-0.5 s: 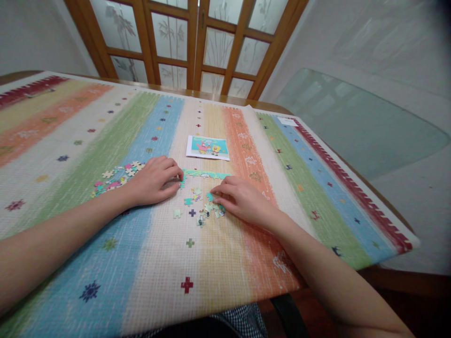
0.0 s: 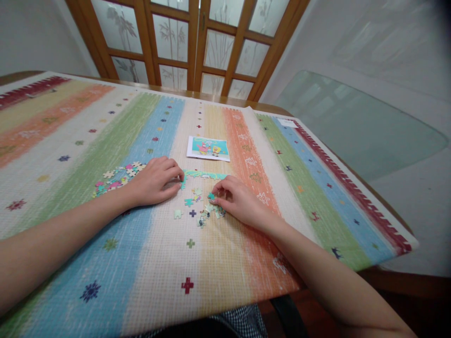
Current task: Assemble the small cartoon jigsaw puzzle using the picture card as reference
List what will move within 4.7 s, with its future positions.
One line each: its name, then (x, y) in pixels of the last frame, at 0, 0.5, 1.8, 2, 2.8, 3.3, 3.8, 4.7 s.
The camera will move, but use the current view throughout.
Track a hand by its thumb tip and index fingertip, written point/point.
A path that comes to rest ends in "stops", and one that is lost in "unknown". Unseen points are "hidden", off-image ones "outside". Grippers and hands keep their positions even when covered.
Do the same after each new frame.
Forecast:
teal puzzle piece: (224, 206) (224, 206) (224, 207) (223, 208) (223, 204) (232, 184) (231, 185) (230, 190)
teal puzzle piece: (211, 196) (233, 192) hidden hidden hidden (234, 201) stops
right hand: (213, 201)/(214, 197) (234, 187)/(236, 187) (230, 210)/(226, 207) (228, 209)/(227, 209) (229, 208)/(228, 209) (235, 190)/(232, 187) (238, 182)/(234, 180) (233, 188)/(236, 190)

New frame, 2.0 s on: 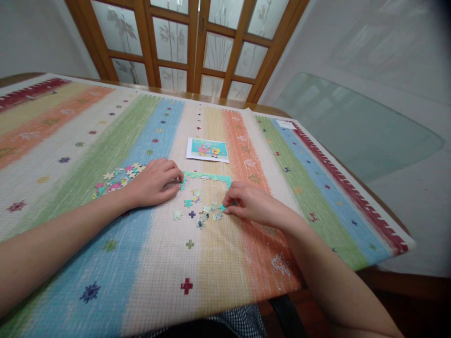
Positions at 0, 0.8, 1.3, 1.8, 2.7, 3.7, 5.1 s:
teal puzzle piece: (223, 208) (223, 205) (232, 185) (231, 185) (230, 191) stops
right hand: (228, 210)/(226, 210) (228, 209)/(227, 209) (234, 191)/(231, 187) (237, 183)/(234, 181) (232, 189)/(236, 191) stops

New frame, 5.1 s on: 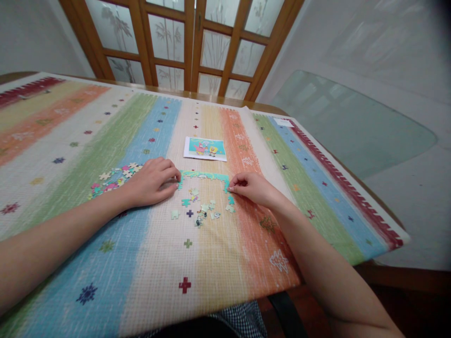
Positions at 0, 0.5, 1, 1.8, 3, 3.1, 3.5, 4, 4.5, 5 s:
right hand: (229, 190)/(231, 191) (231, 195)/(232, 195) (234, 206)/(234, 201) (232, 203)/(233, 200) (232, 202)/(232, 199) (231, 203)/(232, 198) (233, 201)/(233, 196) (233, 195)/(230, 197) (233, 193)/(230, 198) (229, 201)/(236, 201)

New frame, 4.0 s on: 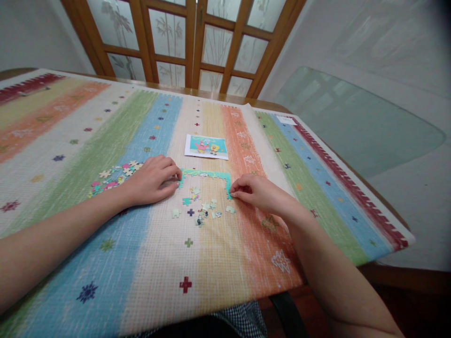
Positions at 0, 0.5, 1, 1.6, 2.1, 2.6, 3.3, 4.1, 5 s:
right hand: (235, 194)/(232, 196) (234, 192)/(231, 197) (230, 200)/(238, 200) (233, 199)/(235, 195) (234, 199)/(236, 193) (234, 200)/(235, 194) (236, 200)/(236, 197) (235, 193)/(238, 199) (209, 205)/(192, 197)

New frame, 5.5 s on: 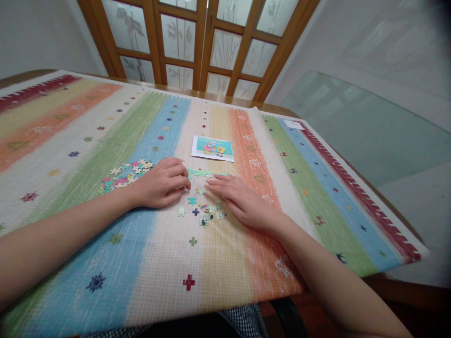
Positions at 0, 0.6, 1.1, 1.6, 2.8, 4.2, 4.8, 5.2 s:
pale green patterned puzzle piece: (218, 205) (218, 205) (221, 206) (225, 207) (206, 200) (198, 194) (193, 177) (190, 173)
left hand: (183, 189)/(188, 189) (189, 205)/(205, 205) (183, 186)/(195, 185) (184, 187)/(196, 186) (203, 199)/(199, 200) (200, 196)/(195, 196) (193, 181)/(191, 179) (190, 174)/(189, 174)
right hand: (225, 200)/(205, 191) (234, 199)/(224, 202) (225, 208)/(222, 207) (226, 206)/(229, 207) (204, 207)/(212, 207) (243, 213)/(234, 212) (237, 214)/(230, 212) (238, 215)/(235, 214)

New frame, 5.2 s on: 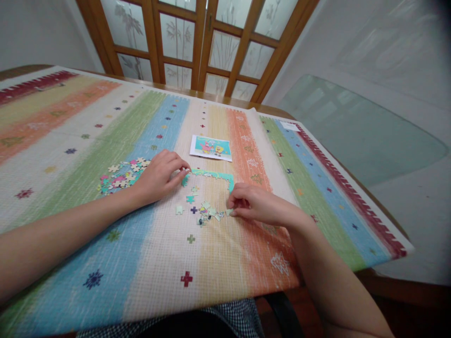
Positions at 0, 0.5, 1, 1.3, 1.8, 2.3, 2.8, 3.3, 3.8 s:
pale green puzzle piece: (230, 212) (229, 211) (227, 203) (224, 199) stops
teal puzzle piece: (190, 199) (190, 199) (190, 199) (191, 199) (189, 199) (184, 183) (185, 185) stops
left hand: (189, 172)/(188, 172) (188, 173)/(188, 173) (189, 177)/(189, 178) (192, 198)/(186, 193) (192, 204)/(188, 199) (185, 178)/(183, 182) (185, 187)/(183, 183) (183, 189)/(185, 183) (183, 185)/(184, 182)
right hand: (235, 213)/(232, 212) (234, 212)/(226, 212) (228, 204)/(227, 206) (227, 200)/(222, 200) stops

